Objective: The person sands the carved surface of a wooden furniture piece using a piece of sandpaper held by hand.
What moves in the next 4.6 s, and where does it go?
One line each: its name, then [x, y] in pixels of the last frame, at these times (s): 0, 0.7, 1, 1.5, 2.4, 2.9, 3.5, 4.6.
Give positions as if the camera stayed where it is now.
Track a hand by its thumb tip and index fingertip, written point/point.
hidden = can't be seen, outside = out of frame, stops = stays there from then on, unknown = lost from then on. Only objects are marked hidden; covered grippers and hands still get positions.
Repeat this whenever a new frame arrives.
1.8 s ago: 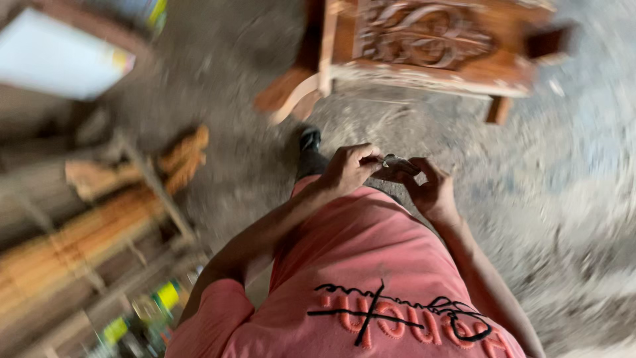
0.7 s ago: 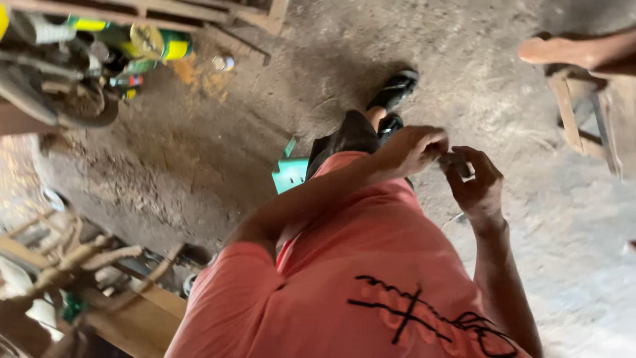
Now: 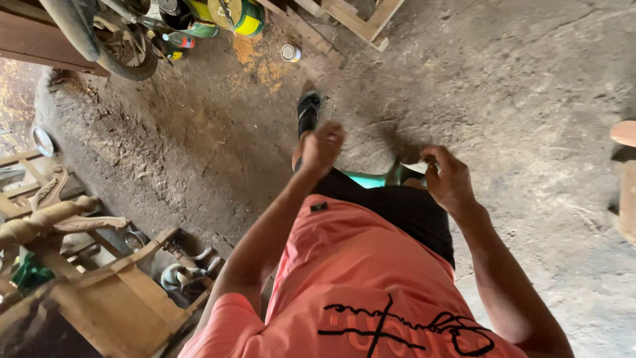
small tin can with yellow and white label: [290, 53] [290, 53] [290, 53] [291, 71] [375, 254] [561, 315] outside outside
knife with dark handle: [226, 11] [243, 22] [304, 72] [338, 131] outside outside outside outside
worn folded sandpaper: [417, 167] hidden hidden hidden [422, 309] [508, 347] outside outside
left hand: [339, 133]/[339, 127] [245, 29]/[251, 48] [292, 101]/[293, 104] [293, 81]/[291, 52] [361, 260]/[373, 230] [534, 309]/[583, 299] outside outside
right hand: [432, 165]/[425, 154] [332, 114]/[340, 120] [321, 89]/[318, 72] [340, 127]/[346, 132] [455, 301]/[448, 299] outside/[557, 357] outside outside

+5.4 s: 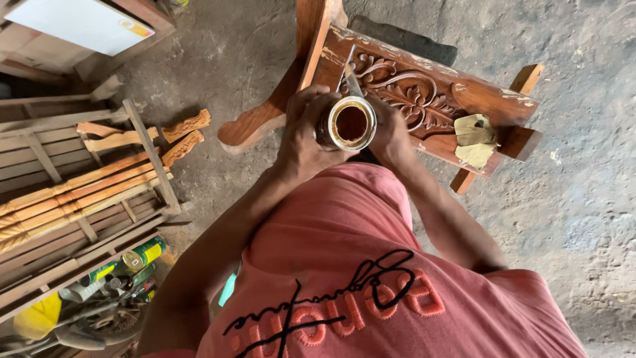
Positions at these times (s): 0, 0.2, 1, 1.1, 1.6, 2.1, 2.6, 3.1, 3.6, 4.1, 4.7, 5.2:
small tin can with yellow and white label: [349, 123] [325, 124] [317, 128] [318, 132] [311, 121] [279, 113] [271, 110] [275, 113] [273, 115] stops
knife with dark handle: [355, 87] [402, 97] [403, 115] [403, 117] [404, 127] [364, 59] [356, 57] [358, 61] [357, 63] [358, 55] [356, 60] [351, 62]
left hand: [357, 145]/[336, 98] [336, 138]/[307, 92] [319, 155]/[306, 102] [326, 156]/[305, 107] [312, 145]/[293, 99] [300, 125]/[257, 95] [290, 122]/[252, 91] [295, 125]/[256, 95] [294, 127]/[254, 97] [295, 128]/[256, 99] [296, 126]/[254, 100] [293, 126]/[249, 99]
right hand: [355, 114]/[358, 94] [411, 114]/[411, 98] [334, 141]/[332, 126] [338, 141]/[335, 136] [392, 118]/[388, 115] [364, 70]/[357, 60] [367, 58]/[355, 55] [362, 67]/[352, 61] [369, 67]/[353, 59] [371, 59]/[354, 56] [361, 72]/[349, 57] [365, 72]/[349, 64]

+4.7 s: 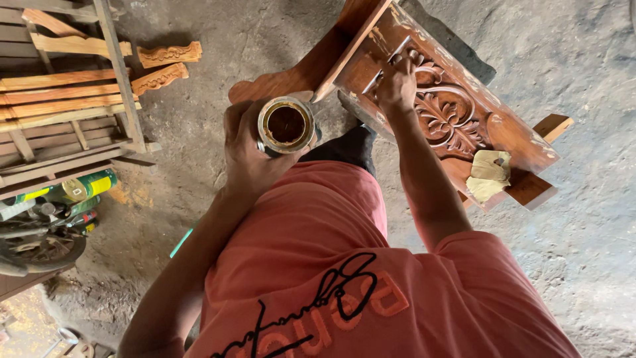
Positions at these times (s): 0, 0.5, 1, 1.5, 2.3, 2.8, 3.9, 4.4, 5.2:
left hand: [308, 139]/[270, 103] [305, 141]/[266, 104] [303, 141]/[266, 106] [306, 143]/[259, 109] [301, 149]/[261, 110] [304, 143]/[261, 106] [302, 151]/[262, 112] [303, 148]/[262, 111] [303, 149]/[267, 109]
right hand: [385, 76]/[377, 56] [388, 78]/[374, 63] [384, 71]/[372, 58] [386, 75]/[373, 53] [380, 56]/[375, 50] [385, 69]/[372, 59] [387, 70]/[380, 55] [399, 72]/[386, 62] [387, 70]/[379, 54]

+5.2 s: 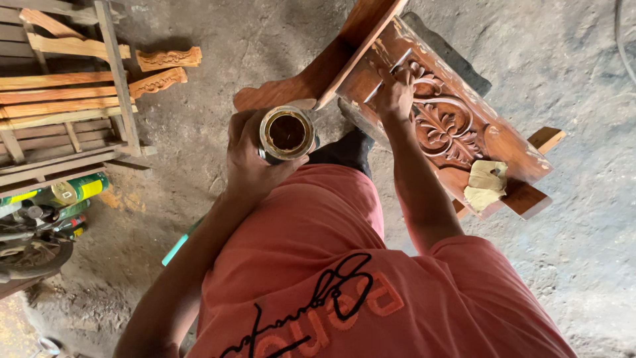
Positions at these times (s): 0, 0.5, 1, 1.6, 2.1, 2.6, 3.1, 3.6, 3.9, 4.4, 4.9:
small tin can with yellow and white label: [286, 133] [283, 137] [279, 136] [251, 138] [266, 152] [276, 186] [372, 236] [404, 231] [407, 231] [368, 210] [303, 178]
knife with dark handle: [381, 72] [379, 77] [386, 92] [356, 143] [310, 221] [308, 256] [425, 207] [441, 206] [452, 190] [434, 173] [361, 195]
round metal can lid: hidden hidden hidden hidden hidden hidden hidden [408, 256] [394, 238] [370, 208] [305, 177]
left hand: [306, 153]/[273, 113] [307, 153]/[271, 116] [298, 158]/[264, 118] [261, 161]/[243, 116] [271, 171]/[269, 141] [267, 197]/[272, 164] [359, 256]/[374, 218] [410, 272]/[429, 244] [413, 252]/[446, 237] [377, 230]/[372, 198] [308, 196]/[301, 171]
right hand: [386, 82]/[379, 66] [385, 86]/[377, 72] [391, 111]/[384, 99] [399, 123]/[399, 105] [297, 217]/[295, 197] [296, 250]/[283, 219] [398, 220]/[407, 197] [416, 205]/[405, 180] [406, 196]/[405, 174] [417, 178]/[431, 173] [359, 192]/[378, 189]

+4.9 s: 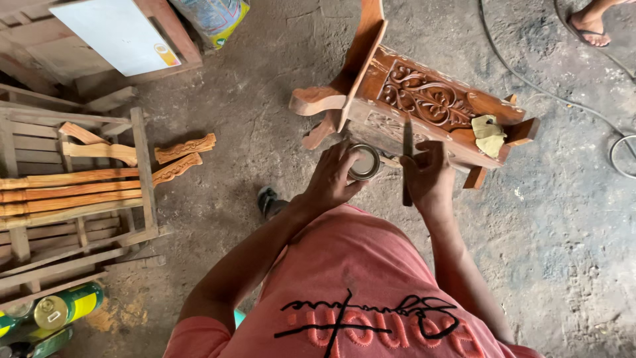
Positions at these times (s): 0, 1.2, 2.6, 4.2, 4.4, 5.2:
small tin can with yellow and white label: [362, 162] [171, 151] outside hidden hidden hidden
knife with dark handle: [407, 159] [176, 148] outside hidden hidden hidden
round metal can lid: [363, 161] [171, 148] outside hidden hidden hidden
left hand: [367, 181]/[362, 151] [192, 164]/[158, 137] outside unknown
right hand: [405, 157]/[417, 149] [276, 157]/[284, 149] outside outside outside [483, 116]/[506, 121]

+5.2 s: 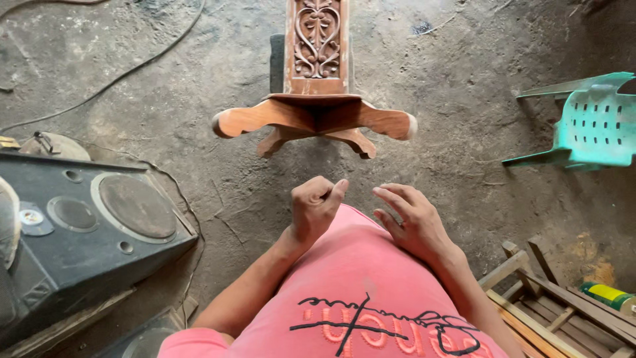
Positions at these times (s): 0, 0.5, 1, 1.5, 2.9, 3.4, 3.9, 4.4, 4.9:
worn folded sandpaper: [370, 286] [370, 286] [370, 286] [370, 286] [307, 11] [332, 59] [340, 100] [349, 109] [348, 103]
left hand: [342, 180]/[330, 195] [421, 133]/[417, 145] [379, 137]/[373, 125] [344, 191]/[349, 199] [375, 142]/[361, 140] [345, 114]/[319, 132] [331, 145]/[329, 147] [342, 149]/[350, 146] [342, 137]/[347, 140]
right hand: [374, 215]/[374, 191] [494, 177]/[492, 155] [436, 140]/[421, 124] [388, 127]/[371, 123] [333, 32]/[320, 41] [337, 77]/[332, 84] [333, 85]/[329, 86] [324, 126]/[320, 119] [311, 93]/[314, 93]

